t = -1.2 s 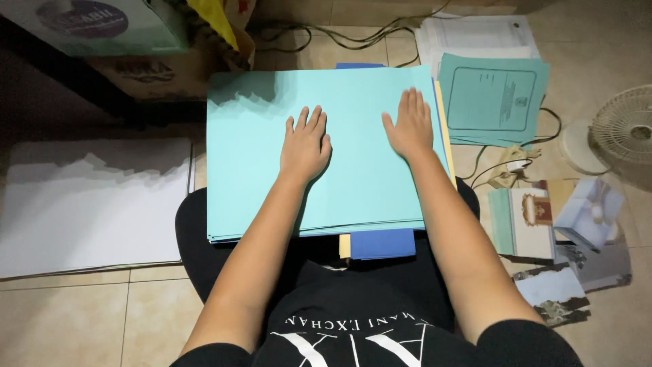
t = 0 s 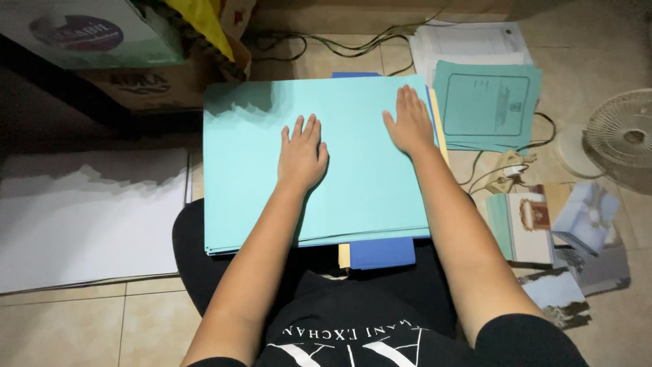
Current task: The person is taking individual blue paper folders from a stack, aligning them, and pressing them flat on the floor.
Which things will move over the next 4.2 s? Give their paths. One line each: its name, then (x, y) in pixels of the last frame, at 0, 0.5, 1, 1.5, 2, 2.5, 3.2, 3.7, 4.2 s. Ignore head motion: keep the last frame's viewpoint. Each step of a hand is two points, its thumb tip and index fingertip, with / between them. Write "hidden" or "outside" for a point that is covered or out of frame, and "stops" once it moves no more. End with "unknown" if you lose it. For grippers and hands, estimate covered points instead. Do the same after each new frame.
left hand: (323, 145)/(317, 123) (314, 140)/(309, 122) (306, 135)/(303, 117) (307, 138)/(308, 124) (309, 139)/(310, 124) (304, 138)/(307, 121) (307, 139)/(308, 125) stops
right hand: (384, 111)/(401, 91) (361, 147)/(377, 117) (307, 129)/(306, 102) (394, 103)/(410, 85) (347, 209)/(358, 172) (323, 110)/(332, 85) (397, 135)/(414, 115) (397, 140)/(414, 121) (392, 120)/(410, 101)

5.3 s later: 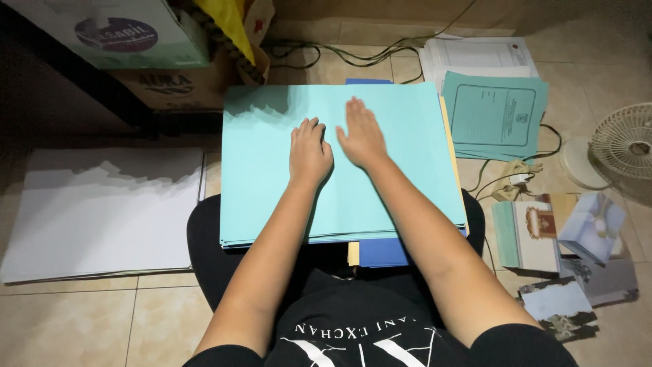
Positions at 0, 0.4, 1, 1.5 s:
right hand: (338, 127)/(350, 103) (326, 114)/(327, 93) (401, 122)/(415, 106) (414, 176)/(426, 155)

